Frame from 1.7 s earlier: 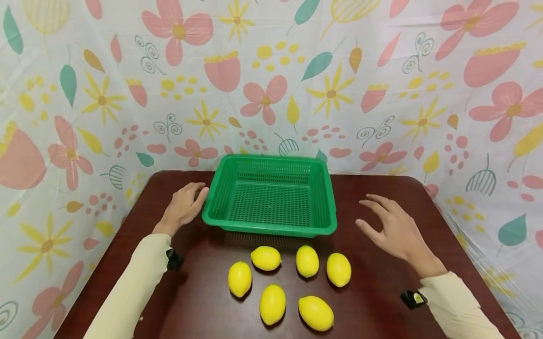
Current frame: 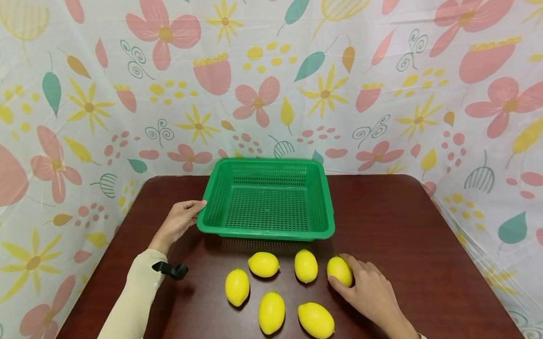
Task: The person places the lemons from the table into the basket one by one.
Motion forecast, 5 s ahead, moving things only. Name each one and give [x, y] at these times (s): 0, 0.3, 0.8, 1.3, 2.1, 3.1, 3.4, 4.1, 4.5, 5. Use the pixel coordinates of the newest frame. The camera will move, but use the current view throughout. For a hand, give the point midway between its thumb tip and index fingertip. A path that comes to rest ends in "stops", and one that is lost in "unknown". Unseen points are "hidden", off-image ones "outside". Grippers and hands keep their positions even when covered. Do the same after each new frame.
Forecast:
yellow lemon: [340, 272] [344, 272] [354, 240] [327, 194] [290, 181] [293, 190] stops
right hand: [343, 267] [349, 266] [357, 231] [330, 188] [294, 179] [296, 190] [294, 180] [315, 208] [320, 263] [314, 308]

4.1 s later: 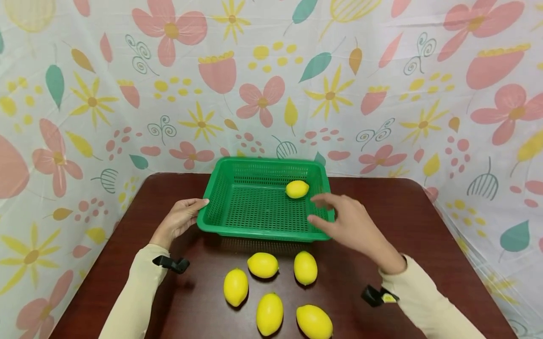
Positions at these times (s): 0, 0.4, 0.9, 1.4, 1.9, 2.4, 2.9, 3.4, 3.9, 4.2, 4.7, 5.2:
yellow lemon: [315, 322] [315, 322] [315, 322] [312, 324] [314, 318] [322, 285] [303, 217] [280, 183] [272, 184] [271, 185] [273, 187] [276, 187]
right hand: [317, 210] [321, 266] [314, 311] [313, 324] [312, 318] [320, 285] [305, 217] [284, 186] [276, 184] [276, 185] [276, 185] [290, 180]

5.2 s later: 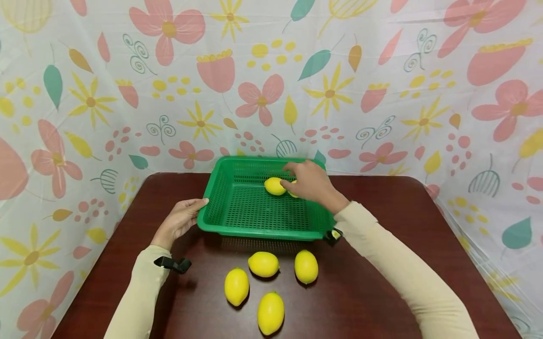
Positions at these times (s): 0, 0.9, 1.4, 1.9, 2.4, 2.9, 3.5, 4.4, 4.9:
yellow lemon: [306, 266] [306, 266] [307, 265] [305, 265] [306, 266] [302, 267] [291, 224] [259, 180] [254, 183]
right hand: [290, 178] [315, 260] [312, 263] [310, 264] [308, 265] [303, 265] [292, 224] [262, 179] [257, 182]

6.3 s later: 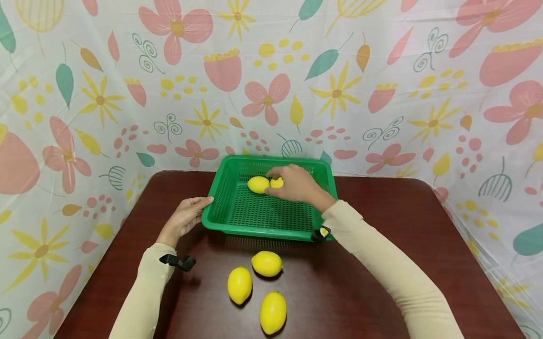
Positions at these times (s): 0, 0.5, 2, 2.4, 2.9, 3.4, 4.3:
yellow lemon: [273, 312] [273, 312] [272, 313] [273, 312] [276, 300] [271, 258] [257, 189]
right hand: [274, 185] [280, 226] [276, 317] [276, 317] [280, 304] [275, 261] [262, 190]

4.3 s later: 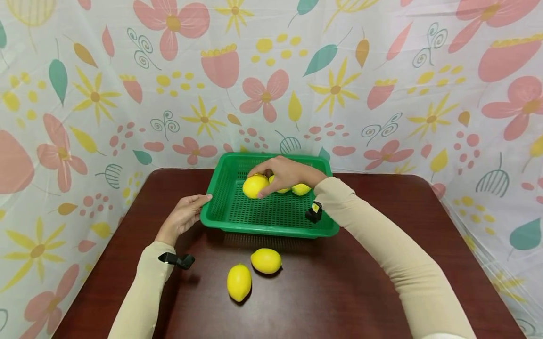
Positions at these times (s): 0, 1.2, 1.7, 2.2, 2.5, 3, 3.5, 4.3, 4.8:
yellow lemon: [255, 186] [245, 195] stops
right hand: [261, 187] [252, 195] [250, 185] [256, 196] [259, 226] [268, 254] [268, 259] [269, 262] [271, 265]

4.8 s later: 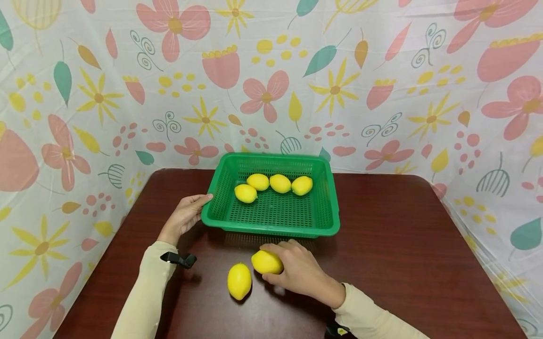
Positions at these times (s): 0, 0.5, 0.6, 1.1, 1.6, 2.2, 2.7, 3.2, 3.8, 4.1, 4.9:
yellow lemon: [266, 263] [268, 264] [269, 260] [273, 234] [277, 203] [273, 188] [270, 193] stops
right hand: [271, 263] [271, 264] [272, 261] [277, 236] [281, 204] [278, 189] [276, 194] [274, 195] [278, 186] [279, 192] [251, 266]

